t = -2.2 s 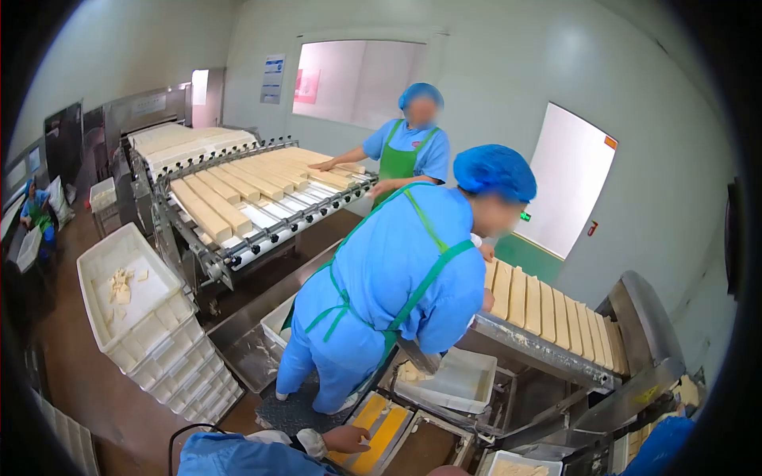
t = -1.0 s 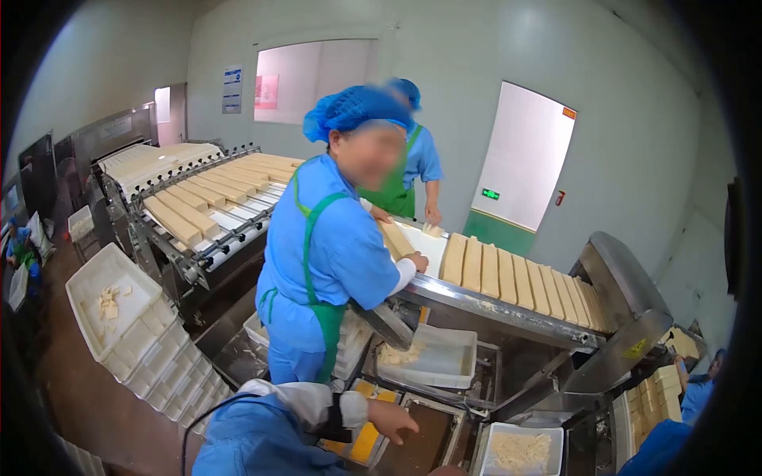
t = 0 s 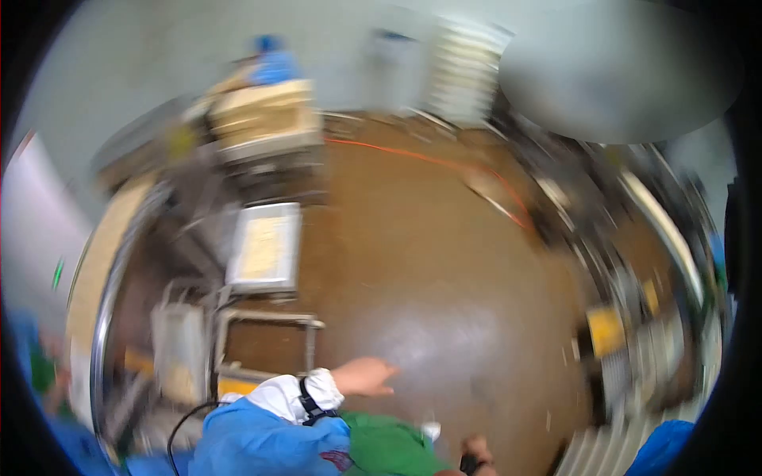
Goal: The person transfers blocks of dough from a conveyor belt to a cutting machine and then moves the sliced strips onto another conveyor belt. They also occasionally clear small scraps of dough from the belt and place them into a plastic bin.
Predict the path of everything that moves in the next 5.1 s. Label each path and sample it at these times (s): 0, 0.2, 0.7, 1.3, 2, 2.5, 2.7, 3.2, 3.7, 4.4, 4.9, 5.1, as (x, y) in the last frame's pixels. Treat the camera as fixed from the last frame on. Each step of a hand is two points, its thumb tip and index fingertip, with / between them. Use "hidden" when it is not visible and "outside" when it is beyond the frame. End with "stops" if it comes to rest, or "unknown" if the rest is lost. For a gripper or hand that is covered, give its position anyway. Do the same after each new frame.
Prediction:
long dough block: hidden hidden hidden (685, 261) (685, 261) (684, 262) (682, 264) (685, 272) (696, 287) hidden hidden hidden
left hand: (388, 392)/(395, 371) (498, 410)/(508, 393) (581, 339)/(580, 330) (675, 312)/(675, 310) (684, 273)/(683, 264) (686, 271)/(679, 264) (687, 270)/(679, 265) (685, 275)/(681, 268) (693, 282)/(693, 276) unknown

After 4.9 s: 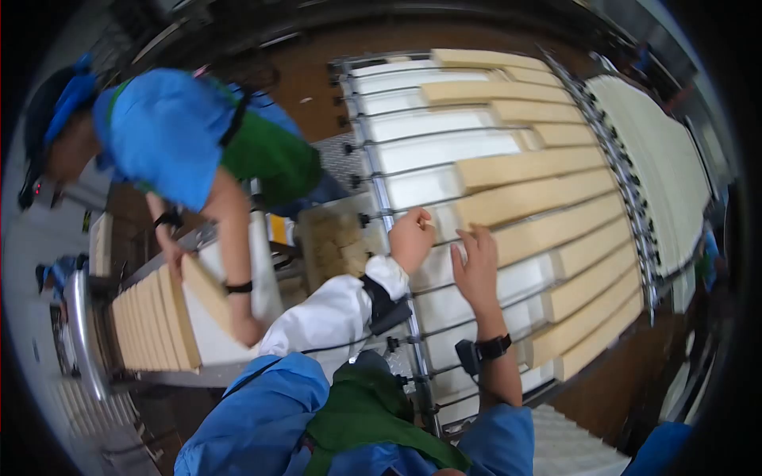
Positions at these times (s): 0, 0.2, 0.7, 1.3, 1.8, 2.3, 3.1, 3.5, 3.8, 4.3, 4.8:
long dough block: (164, 319) (164, 319) (164, 319) (185, 320) (220, 321) (296, 320) (530, 265) (559, 256) stops
long dough block: (153, 325) (153, 325) (153, 325) (153, 325) (153, 325) (153, 325) (153, 325) (153, 325) (153, 325) (174, 320) (176, 324)
small dough scrap: (429, 223) (354, 235) hidden hidden hidden hidden hidden hidden hidden hidden hidden
small dough scrap: hidden hidden hidden hidden hidden hidden hidden (384, 317) (292, 326) hidden hidden
left hand: (427, 225)/(425, 219) (354, 264)/(347, 246) (199, 359)/(179, 358) (190, 362)/(187, 354) (199, 362)/(184, 337) (241, 349)/(231, 322) (457, 303)/(455, 293) (363, 325)/(358, 318) (252, 354)/(245, 347) (186, 361)/(172, 359) (189, 359)/(179, 353)
right hand: (454, 249)/(463, 233) (447, 226)/(459, 216) (198, 289)/(190, 273) (166, 291)/(163, 271) (206, 298)/(224, 264) (322, 320)/(320, 297) (464, 306)/(485, 280) (473, 298)/(500, 271) (372, 302)/(373, 274) (162, 304)/(155, 285) (161, 291)/(159, 275)

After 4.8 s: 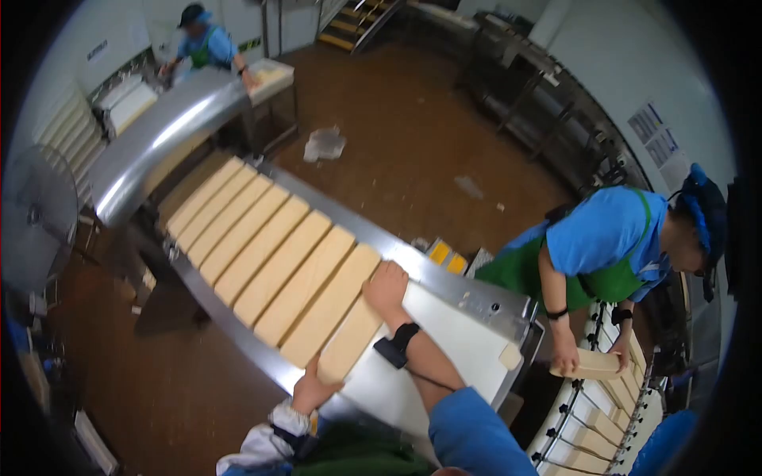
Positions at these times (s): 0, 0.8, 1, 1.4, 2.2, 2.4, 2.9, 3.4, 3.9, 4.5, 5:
long dough block: (355, 333) (421, 392) (494, 442) outside outside stops
long dough block: (331, 306) (331, 306) (331, 306) (331, 306) (331, 306) (331, 306) (331, 306) (366, 334) (408, 372) (499, 447) outside
small dough scrap: hidden hidden hidden hidden outside (539, 466) hidden hidden hidden hidden hidden
left hand: (343, 385)/(315, 353) (386, 402)/(389, 374) (458, 446)/(475, 421) outside outside (522, 470)/(527, 456) (352, 402)/(332, 384) (350, 393)/(325, 364) (369, 406)/(363, 371) (454, 450)/(470, 426) outside
right hand: (368, 281)/(383, 264) (457, 405)/(472, 388) (514, 459)/(531, 446) outside outside outside (438, 370)/(447, 346) (375, 293)/(393, 274) (443, 340)/(469, 335) (509, 460)/(528, 447) outside

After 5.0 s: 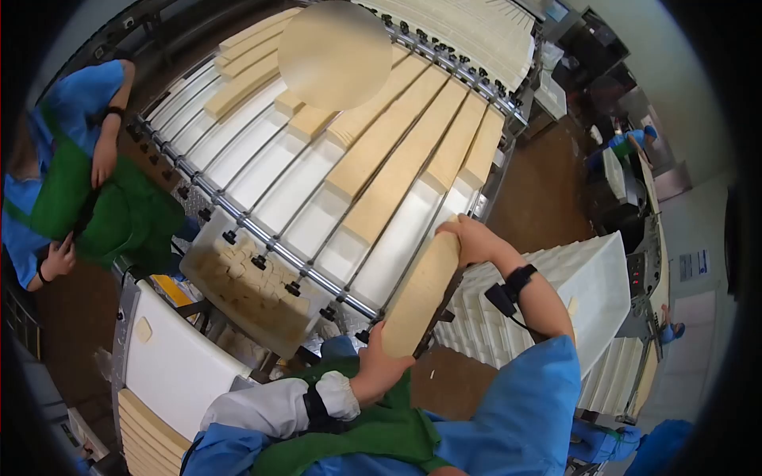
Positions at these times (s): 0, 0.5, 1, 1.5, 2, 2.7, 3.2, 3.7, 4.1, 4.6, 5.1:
long dough block: (423, 295) (433, 262) (449, 231) (458, 210) (458, 210) (458, 210) (458, 210) (458, 210) (458, 210) (458, 210) hidden
long dough block: (152, 422) (152, 422) (152, 422) (152, 422) (152, 422) (166, 417) (163, 411) (186, 391) (212, 306) (276, 205) (304, 168)
small dough scrap: hidden hidden (496, 183) (413, 281) (256, 288) hidden hidden hidden hidden hidden hidden
left hand: (408, 358)/(386, 322) (409, 336)/(392, 304) (416, 289)/(407, 278) (388, 305)/(381, 290) (221, 371)/(194, 364) (200, 447)/(192, 450) (197, 445)/(187, 439) (204, 427)/(182, 418) (204, 358)/(177, 342) (233, 243)/(208, 233) (261, 223)/(241, 207)
right hand: (459, 261)/(439, 233) (455, 201)/(454, 202) (501, 182)/(500, 177) (425, 276)/(419, 270) (271, 282)/(255, 259) (141, 405)/(124, 388) (135, 389)/(125, 371) (188, 371)/(167, 355) (240, 271)/(223, 244) (293, 148)/(323, 149) (268, 200)/(263, 176)

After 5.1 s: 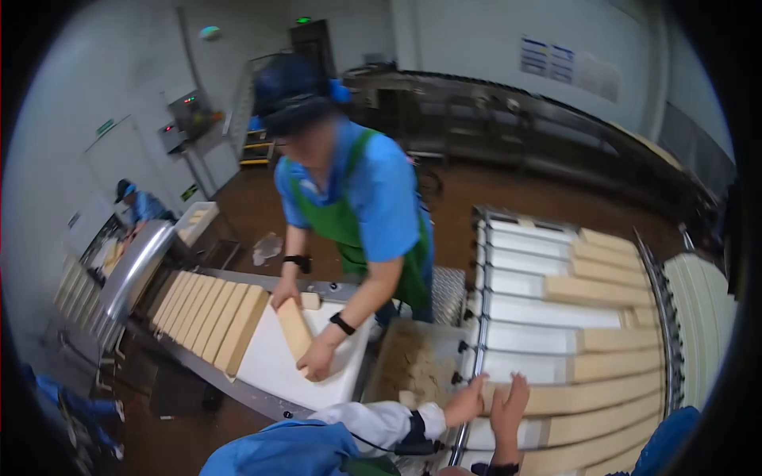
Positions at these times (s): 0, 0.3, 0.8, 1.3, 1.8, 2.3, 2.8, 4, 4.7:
long dough block: (536, 399) (543, 398) (558, 399) (558, 399) (558, 399) (558, 399) hidden hidden hidden
long dough block: (242, 330) (242, 330) (242, 330) (242, 330) (242, 330) (265, 344) (270, 344) outside outside
left hand: (479, 397)/(484, 373) (477, 391)/(480, 369) (411, 399)/(408, 373) (394, 399)/(392, 375) (317, 396)/(313, 380) (243, 378)/(230, 365) (245, 372)/(242, 363) outside outside
right hand: (500, 391)/(516, 375) (487, 395)/(506, 378) (480, 397)/(513, 367) (478, 398)/(514, 368) (399, 360)/(407, 337) (257, 306)/(263, 290) (262, 303)/(273, 290) outside (576, 467)/(589, 473)

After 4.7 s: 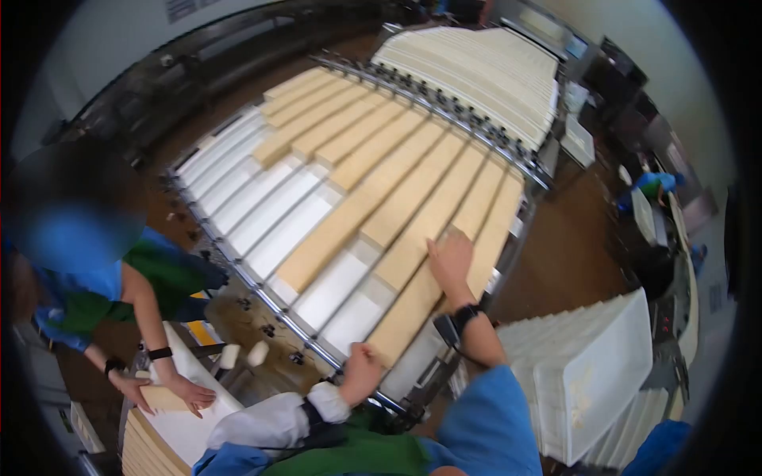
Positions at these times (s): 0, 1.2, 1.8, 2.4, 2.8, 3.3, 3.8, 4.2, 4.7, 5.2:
long dough block: (149, 462) (149, 462) (149, 462) (149, 462) (157, 456) (155, 453) (165, 438) (175, 417) (232, 268) (297, 213)
left hand: (378, 356)/(369, 350) (253, 374)/(236, 364) (212, 423)/(198, 418) (202, 473)/outside (194, 475)/outside (193, 473)/(185, 475) (200, 469)/(179, 459) (196, 447)/(177, 437) (225, 318)/(201, 292) (267, 249)/(258, 249)
right hand: (428, 245)/(452, 236) (329, 341)/(328, 307) (156, 404)/(131, 391) (151, 454)/(135, 445) (143, 434)/(131, 415) (140, 428)/(132, 411) (162, 409)/(162, 384) (187, 392)/(176, 383) (274, 235)/(284, 205) (301, 290)/(303, 266)

